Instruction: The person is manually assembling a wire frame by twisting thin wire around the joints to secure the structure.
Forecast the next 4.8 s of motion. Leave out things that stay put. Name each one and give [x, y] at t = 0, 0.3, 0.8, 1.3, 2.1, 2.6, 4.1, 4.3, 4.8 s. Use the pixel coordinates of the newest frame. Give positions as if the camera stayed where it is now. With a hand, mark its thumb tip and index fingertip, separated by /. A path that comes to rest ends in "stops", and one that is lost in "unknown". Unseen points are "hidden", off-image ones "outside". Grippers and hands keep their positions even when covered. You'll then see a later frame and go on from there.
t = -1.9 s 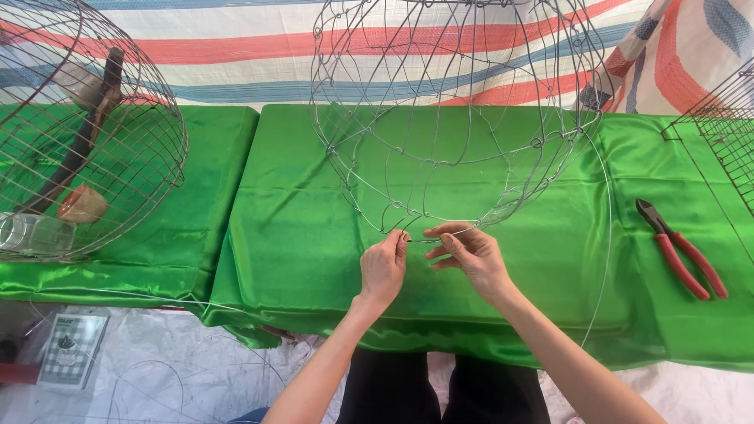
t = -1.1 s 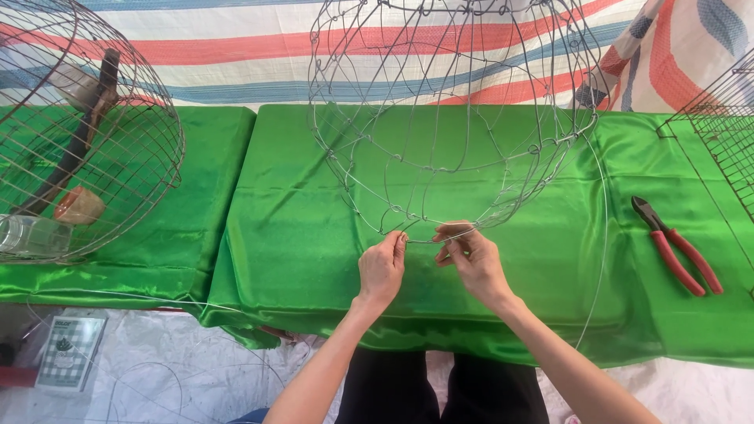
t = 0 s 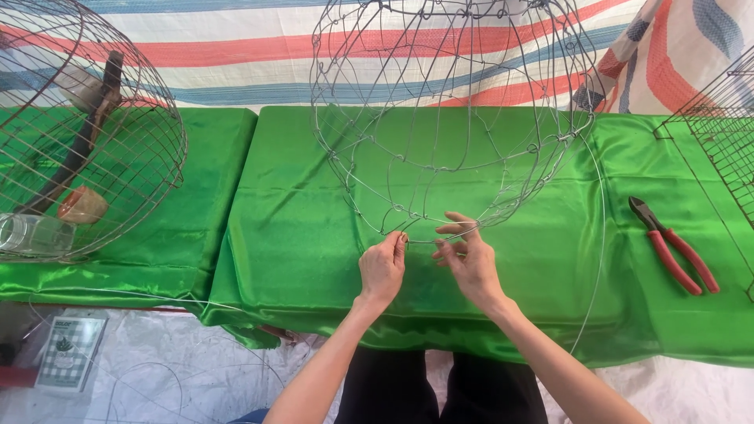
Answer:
left hand: [405, 237]/[404, 241] [404, 238]/[404, 242] [406, 238]/[404, 242] [398, 225]/[401, 233] [394, 240]/[383, 232] [433, 228]/[435, 222] [422, 254]/[428, 239] [423, 264]/[428, 244] [377, 261]/[381, 253]
right hand: [441, 241]/[448, 215] [436, 241]/[439, 217] [442, 241]/[442, 221] [484, 240]/[496, 214] [477, 221]/[480, 209] [480, 218]/[482, 206] [441, 255]/[438, 232] [437, 244]/[425, 244] [442, 244]/[431, 249]

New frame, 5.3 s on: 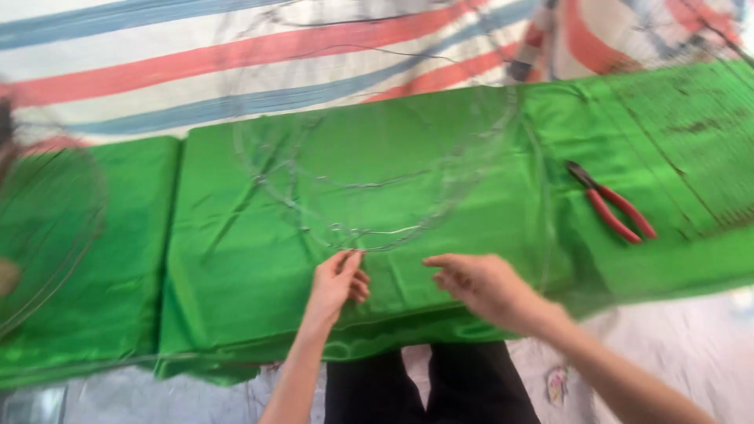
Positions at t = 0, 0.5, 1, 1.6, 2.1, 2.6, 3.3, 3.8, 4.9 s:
round silver wire frame: [371, 115] [374, 107] [378, 107] [383, 103] [383, 103] [389, 106] [377, 93] stops
long thin wire strand: [550, 200] [550, 200] [550, 200] [566, 203] [601, 244] [510, 192] [446, 166] [426, 165] [437, 171]
left hand: [358, 254]/[362, 255] [361, 256]/[369, 257] [360, 256]/[363, 259] [372, 286]/[380, 281] [338, 268]/[346, 265] [354, 254]/[361, 249] [352, 230]/[351, 226] [348, 233]/[352, 220] [349, 236]/[344, 217]
right hand: [445, 279]/[430, 263] [594, 212]/[624, 213] [532, 222]/[563, 240] [561, 213]/[560, 202] [648, 189]/[629, 189] [523, 201]/[526, 196] [464, 176]/[458, 167] [446, 165]/[452, 158] [448, 172]/[454, 166]

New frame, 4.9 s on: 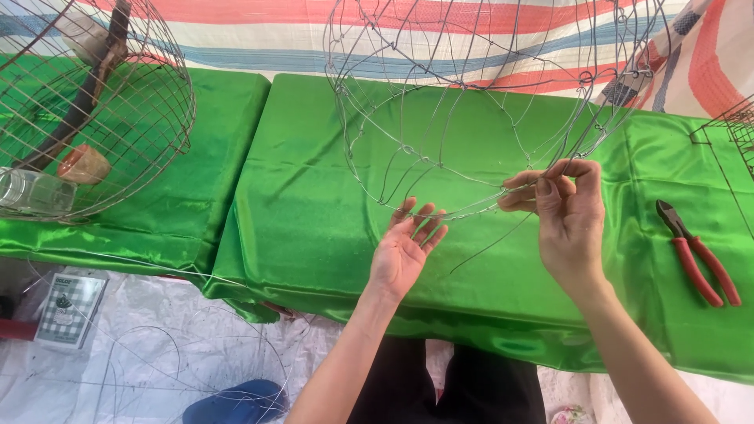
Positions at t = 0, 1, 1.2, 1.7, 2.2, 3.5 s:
round silver wire frame: [483, 85] [481, 82] [482, 82] [483, 84] [487, 81] [609, 85]
long thin wire strand: [556, 177] [560, 171] [585, 173] [613, 187] [571, 174] hidden
left hand: [409, 220]/[409, 201] [405, 218]/[402, 199] [408, 218]/[400, 200] [408, 220]/[403, 200] [409, 220]/[406, 195] [549, 280]/[536, 293]
right hand: [545, 180]/[551, 175] [551, 173]/[545, 164] [573, 183]/[567, 178] [586, 195]/[589, 189] [536, 182]/[538, 179] [619, 227]/[625, 212]

